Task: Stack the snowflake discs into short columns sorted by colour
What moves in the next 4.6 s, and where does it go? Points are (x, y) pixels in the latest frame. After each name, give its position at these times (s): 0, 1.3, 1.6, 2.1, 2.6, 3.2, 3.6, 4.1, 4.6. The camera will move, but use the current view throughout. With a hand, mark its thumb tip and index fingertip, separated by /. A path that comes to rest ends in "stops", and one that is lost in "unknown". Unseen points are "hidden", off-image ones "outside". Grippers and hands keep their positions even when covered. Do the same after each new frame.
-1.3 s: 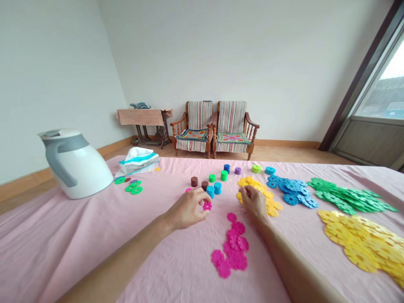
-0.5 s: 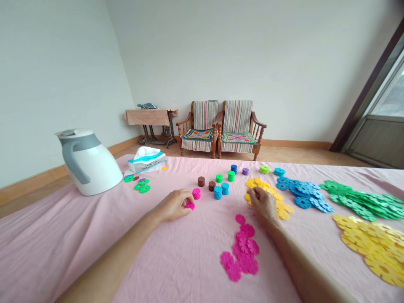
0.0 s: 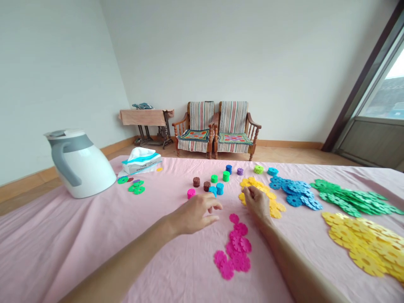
pile of pink snowflake discs: (235, 252) (235, 252) (235, 252) (235, 252) (235, 252) (240, 259) (227, 231) (215, 230) (215, 230)
pink snowflake disc: (234, 218) (184, 207) (184, 207) (184, 205) (184, 205) (184, 205) (184, 205) (184, 205) hidden
left hand: (217, 219)/(222, 212) (180, 209)/(186, 206) (181, 210)/(186, 207) (184, 211)/(189, 206) (233, 297)/(243, 259) (256, 285)/(258, 254) (231, 237)/(232, 231) (203, 239)/(201, 230) (198, 229)/(202, 221)

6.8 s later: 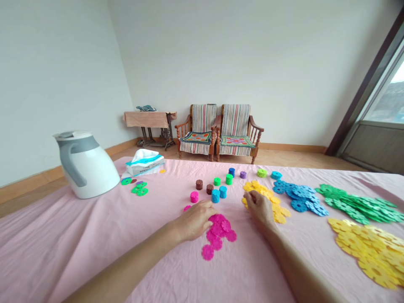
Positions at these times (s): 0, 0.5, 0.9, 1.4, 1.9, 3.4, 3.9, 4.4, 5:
pink snowflake disc: hidden (193, 199) (189, 207) (188, 208) (189, 208) hidden hidden hidden hidden
pink snowflake disc: hidden hidden hidden hidden hidden (211, 233) (211, 233) (211, 233) (206, 221)
left hand: (213, 224)/(222, 221) (191, 206)/(197, 202) (187, 211)/(193, 208) (187, 211)/(193, 209) (221, 246)/(218, 233) (185, 213)/(197, 207) (190, 213)/(197, 212) (190, 215)/(198, 204) (202, 226)/(208, 221)

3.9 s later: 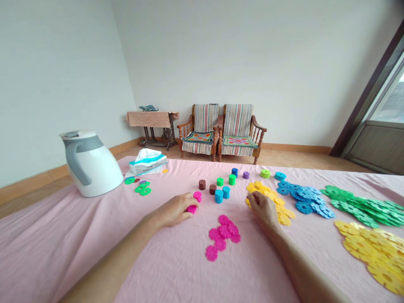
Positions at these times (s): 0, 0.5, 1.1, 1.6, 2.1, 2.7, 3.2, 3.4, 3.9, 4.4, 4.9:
pink snowflake disc: (214, 234) (214, 234) (209, 222) (191, 206) (190, 207) (190, 207) hidden hidden hidden hidden hidden
pink snowflake disc: hidden hidden (223, 220) (223, 220) (223, 220) (221, 219) (194, 200) (190, 205) (191, 207) stops
left hand: (193, 213)/(200, 212) (193, 215)/(201, 204) (205, 226)/(211, 221) (190, 210)/(194, 206) (198, 210)/(202, 204) (219, 227)/(224, 225) (194, 208)/(196, 201) (191, 210)/(193, 204) (190, 211)/(195, 207) (206, 218)/(209, 210) (220, 233)/(224, 226)

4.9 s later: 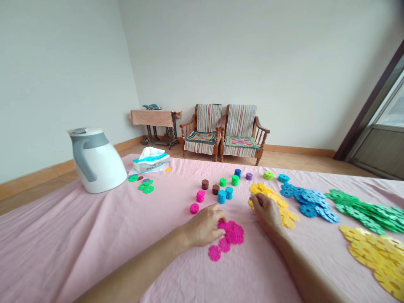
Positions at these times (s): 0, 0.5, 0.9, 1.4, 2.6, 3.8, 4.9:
pink snowflake disc: (223, 225) (194, 202) (194, 206) (195, 207) hidden hidden hidden
pink snowflake disc: (215, 253) (215, 253) (215, 253) (215, 253) (194, 206) (195, 205) hidden
left hand: (223, 233)/(228, 226) (194, 207)/(198, 202) (192, 211)/(197, 205) (194, 210)/(198, 205) (193, 212)/(199, 207) (220, 240)/(220, 230) (195, 207)/(198, 202)

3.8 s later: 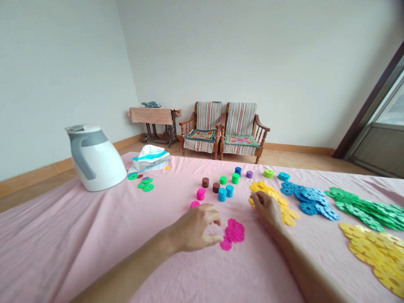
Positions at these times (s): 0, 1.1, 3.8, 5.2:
pink snowflake disc: hidden (223, 242) (223, 242) (197, 202)
left hand: (221, 239)/(221, 228) (196, 205)/(199, 200) (186, 199)/(197, 200) (199, 209)/(203, 203)
right hand: (253, 194)/(254, 204) (253, 194)/(253, 203) (208, 199)/(203, 191) (250, 198)/(245, 198)

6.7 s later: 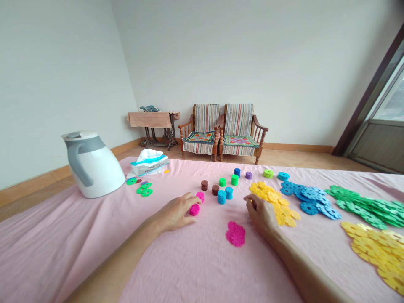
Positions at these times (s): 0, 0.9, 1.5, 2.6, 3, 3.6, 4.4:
left hand: (195, 219)/(204, 206) (188, 214)/(189, 214) (186, 212)/(188, 215) (185, 204)/(188, 207) (223, 249)/(230, 241) (176, 218)/(186, 222) (176, 219)/(190, 221)
right hand: (249, 200)/(244, 200) (207, 213)/(201, 217) (206, 213)/(201, 218) (232, 202)/(224, 201) (256, 192)/(250, 197) (246, 199)/(243, 204) (214, 216)/(205, 205)

